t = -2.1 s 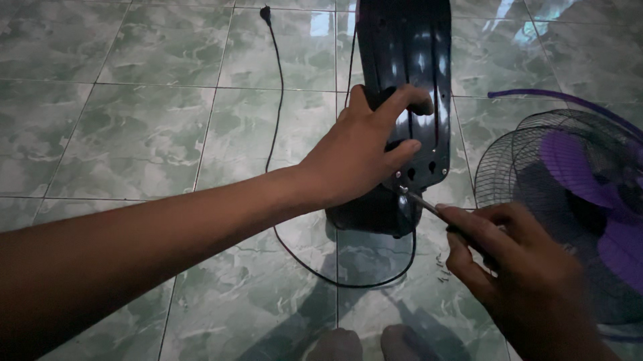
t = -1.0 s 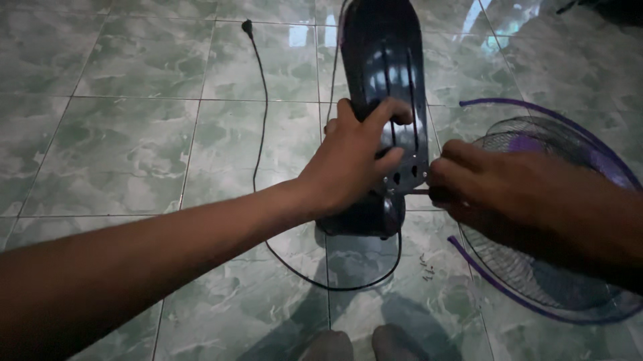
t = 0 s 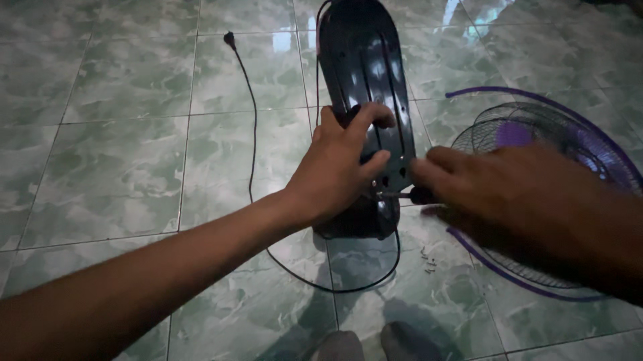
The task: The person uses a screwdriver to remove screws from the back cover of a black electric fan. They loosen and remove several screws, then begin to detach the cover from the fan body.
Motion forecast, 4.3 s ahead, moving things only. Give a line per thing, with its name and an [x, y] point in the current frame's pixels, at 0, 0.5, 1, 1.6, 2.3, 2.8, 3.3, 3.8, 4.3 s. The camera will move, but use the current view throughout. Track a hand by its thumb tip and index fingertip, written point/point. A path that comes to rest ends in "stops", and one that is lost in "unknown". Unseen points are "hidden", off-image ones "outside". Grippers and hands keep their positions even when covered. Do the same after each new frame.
black-handled screwdriver: [416, 196] [409, 189] [405, 192] [399, 195] [412, 196] [409, 196] [406, 199] [403, 195] [401, 194]
right hand: [448, 222]/[442, 189] [452, 216]/[443, 182] [449, 217]/[465, 203] [436, 207]/[435, 178] [434, 232]/[461, 213] [432, 226]/[458, 209] [426, 226]/[455, 212] [422, 218]/[458, 213] [415, 212]/[451, 218]

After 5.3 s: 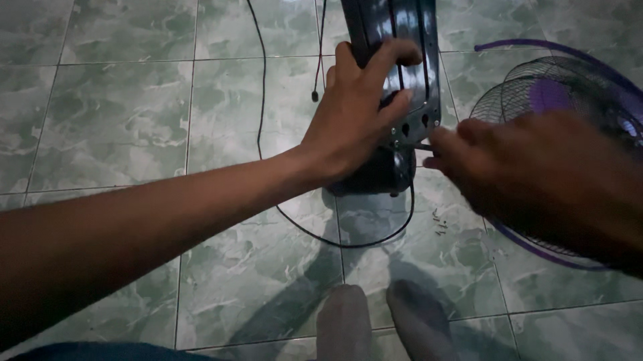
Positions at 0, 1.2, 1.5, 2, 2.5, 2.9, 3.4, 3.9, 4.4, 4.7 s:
black electric fan body: [390, 74] [389, 79] [392, 81] [392, 80] [388, 71] [393, 55] [411, 74] [415, 75] [413, 79] [411, 79]
black-handled screwdriver: [430, 148] [436, 143] [436, 143] [436, 144] [435, 144] [442, 177] [429, 280] [415, 284] stops
small silver screw: [396, 143] hidden hidden hidden [398, 141] [390, 147] [381, 154] stops
left hand: [408, 96]/[413, 53] [406, 101]/[411, 53] [410, 98]/[410, 47] [411, 99]/[412, 47] [410, 96]/[414, 52] [407, 101]/[413, 54] [415, 108]/[423, 60] [415, 106]/[421, 62] [415, 114]/[424, 68] [409, 118]/[419, 74]
right hand: [462, 173]/[463, 150] [440, 171]/[461, 163] [474, 161]/[443, 129] [461, 162]/[454, 128] [444, 176]/[450, 153] [464, 176]/[485, 189] [431, 284]/[440, 275] [458, 236]/[456, 224] [443, 224]/[444, 218] [452, 209]/[450, 205]

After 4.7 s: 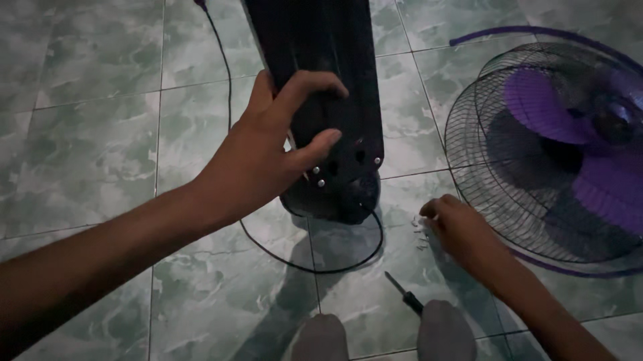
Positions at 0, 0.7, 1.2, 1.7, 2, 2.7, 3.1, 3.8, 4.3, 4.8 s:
black electric fan body: [327, 100] [317, 99] [307, 105] [303, 112] [304, 115] [306, 119] [302, 116] [298, 99] [303, 100] [306, 104]
black-handled screwdriver: [410, 298] [410, 298] [410, 298] [410, 298] [410, 298] [410, 298] [410, 298] [475, 153] [471, 141] [466, 134]
small silver screw: [422, 218] [409, 221] [366, 148] [350, 150] [349, 149] [348, 149] [347, 152] [347, 152] [357, 146] [362, 145]
left hand: [333, 142]/[335, 93] [325, 142]/[327, 88] [324, 138]/[324, 84] [321, 137]/[318, 85] [320, 138]/[317, 86] [324, 140]/[314, 84] [322, 139]/[312, 82] [321, 137]/[318, 82] stops
right hand: [429, 222]/[427, 217] [411, 218]/[417, 216] [381, 150]/[383, 140] [376, 154]/[371, 139] [371, 156]/[376, 137] [365, 146]/[380, 149] [394, 245]/[411, 243] [449, 197]/[439, 159] [450, 192]/[431, 145] [458, 173]/[431, 126]

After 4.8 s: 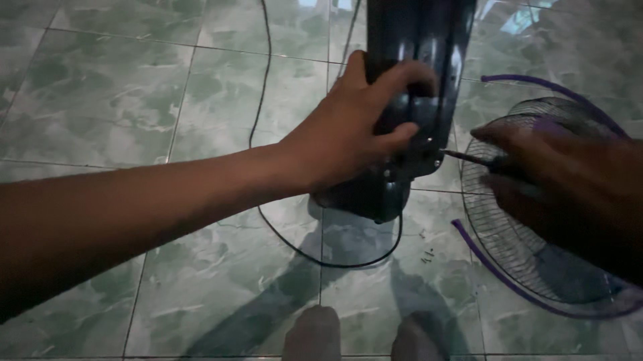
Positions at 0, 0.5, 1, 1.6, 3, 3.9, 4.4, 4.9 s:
black electric fan body: [405, 98] [400, 83] [403, 85] [401, 92] [404, 99] [402, 99] [401, 93] [395, 93]
black-handled screwdriver: [495, 165] [494, 154] [488, 152] [481, 161] [481, 149] [476, 149] [472, 149] [479, 148]
small silver screw: [442, 150] [442, 147] [445, 147] [446, 147] [454, 147] [447, 147] [445, 144] [440, 138]
left hand: [410, 133]/[429, 81] [409, 133]/[427, 78] [407, 133]/[425, 79] [409, 130]/[422, 76] [410, 125]/[425, 78] [413, 124]/[431, 75] [408, 124]/[420, 78] [409, 115]/[425, 71]
right hand: [507, 198]/[491, 149] [484, 180]/[494, 133] [497, 182]/[519, 146] [492, 190]/[522, 166] [510, 160]/[522, 141] [494, 167]/[537, 157] [485, 179]/[518, 167] [478, 169]/[520, 173]

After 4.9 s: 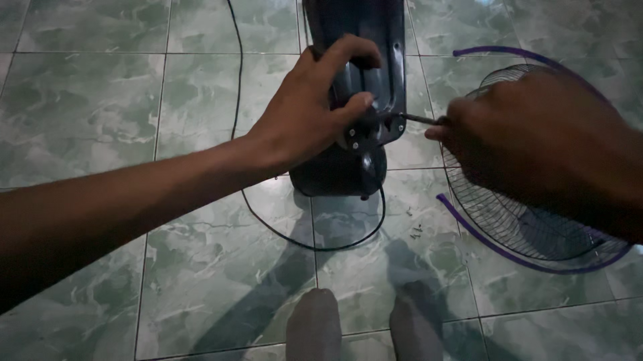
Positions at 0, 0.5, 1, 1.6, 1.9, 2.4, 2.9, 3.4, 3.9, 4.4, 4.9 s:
black electric fan body: [355, 78] [357, 80] [357, 84] [357, 90] [357, 93] [358, 90] [361, 86] [359, 79] [357, 74] [358, 81] [355, 83]
black-handled screwdriver: [442, 122] [439, 123] [428, 126] [427, 122] [445, 120] [428, 118] [439, 118] [446, 113] [433, 132] [421, 137] [422, 126]
right hand: [442, 141]/[481, 141] [445, 149]/[469, 135] [460, 145]/[472, 124] [471, 128]/[454, 101] [442, 144]/[470, 130] [454, 138]/[456, 100] [439, 121]/[461, 130] [432, 129]/[453, 123] [445, 157]/[439, 131] [424, 174]/[396, 139] [449, 150]/[398, 129]

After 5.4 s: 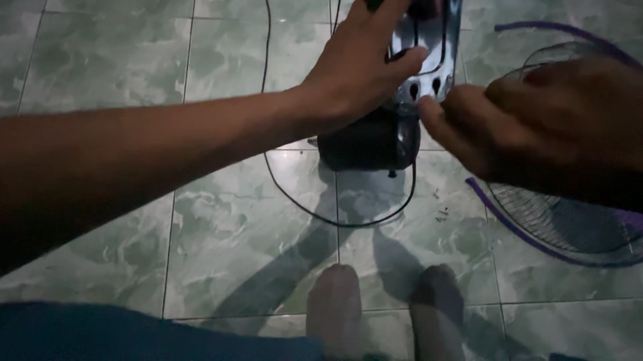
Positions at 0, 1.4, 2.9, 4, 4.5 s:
black electric fan body: [397, 60] [388, 77] [408, 42] [405, 52] [410, 54]
black-handled screwdriver: hidden [443, 105] [493, 83] [488, 89] [496, 89]
left hand: [424, 52]/outside [425, 53]/[405, 48] [424, 70]/[431, 10] [435, 57]/[442, 8] [414, 60]/[424, 19]
right hand: [478, 125]/[430, 105] [442, 105]/[434, 131] [545, 102]/[482, 78] [501, 117]/[485, 87] [503, 113]/[483, 90]

